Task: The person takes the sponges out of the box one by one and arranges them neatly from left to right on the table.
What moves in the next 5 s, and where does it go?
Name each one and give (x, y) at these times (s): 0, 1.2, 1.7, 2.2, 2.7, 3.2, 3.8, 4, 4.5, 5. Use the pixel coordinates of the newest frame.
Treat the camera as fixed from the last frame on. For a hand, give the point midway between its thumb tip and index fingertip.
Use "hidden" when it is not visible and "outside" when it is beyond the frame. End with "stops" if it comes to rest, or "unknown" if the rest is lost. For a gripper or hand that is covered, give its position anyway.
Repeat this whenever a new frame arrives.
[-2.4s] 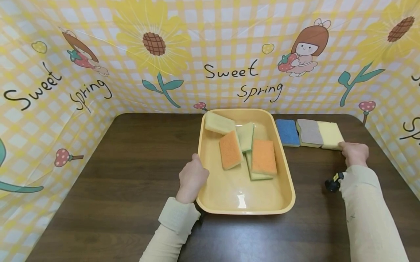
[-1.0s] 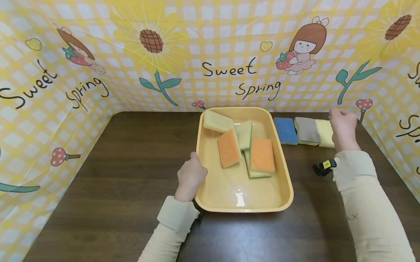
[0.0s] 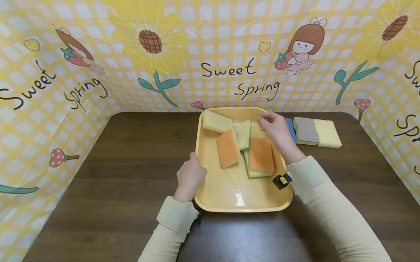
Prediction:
orange sponge: (228, 148) (228, 150) (228, 149) (227, 150) (227, 148) (231, 141) (250, 132) (259, 132) (279, 135) (289, 140)
right hand: (251, 116) (228, 142) (231, 144) (230, 146) (227, 146) (232, 140) (252, 131) (261, 130) (280, 133) (291, 139)

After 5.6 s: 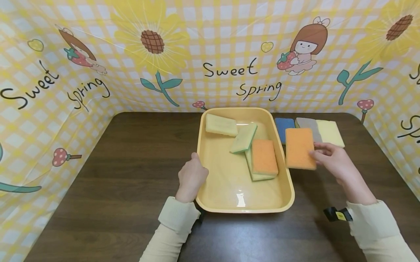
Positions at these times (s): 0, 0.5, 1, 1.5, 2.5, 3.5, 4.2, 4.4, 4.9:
orange sponge: (301, 148) (307, 151) (307, 155) (306, 159) (299, 160) (296, 159) stops
right hand: (302, 147) (309, 150) (309, 155) (308, 159) (302, 161) (297, 159) stops

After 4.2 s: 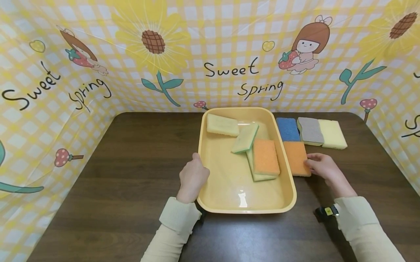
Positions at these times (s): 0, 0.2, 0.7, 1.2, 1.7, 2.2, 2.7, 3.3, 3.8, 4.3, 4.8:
right hand: (297, 159) (297, 159) (297, 159) (296, 159) (295, 159) (297, 158) (302, 152) (302, 142) (287, 135) (270, 127) (255, 127)

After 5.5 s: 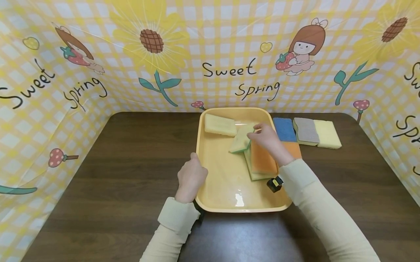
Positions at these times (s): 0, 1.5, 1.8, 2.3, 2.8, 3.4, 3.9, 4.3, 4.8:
yellow sponge with green backing: (242, 138) (244, 137) (245, 136) (246, 135) (246, 134) (248, 134) (254, 131) (262, 130) (271, 129)
right hand: (243, 131) (245, 131) (247, 132) (244, 139) (245, 137) (246, 135) (254, 130) (265, 126) (274, 123)

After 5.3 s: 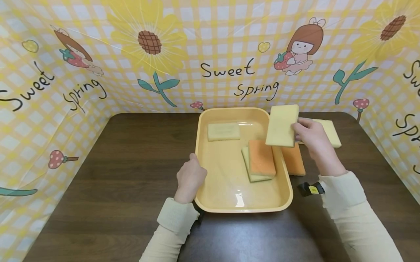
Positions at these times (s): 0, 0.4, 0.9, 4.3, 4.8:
yellow sponge with green backing: (282, 126) (290, 129) (298, 133) hidden hidden
right hand: (284, 120) (291, 123) (300, 129) unknown

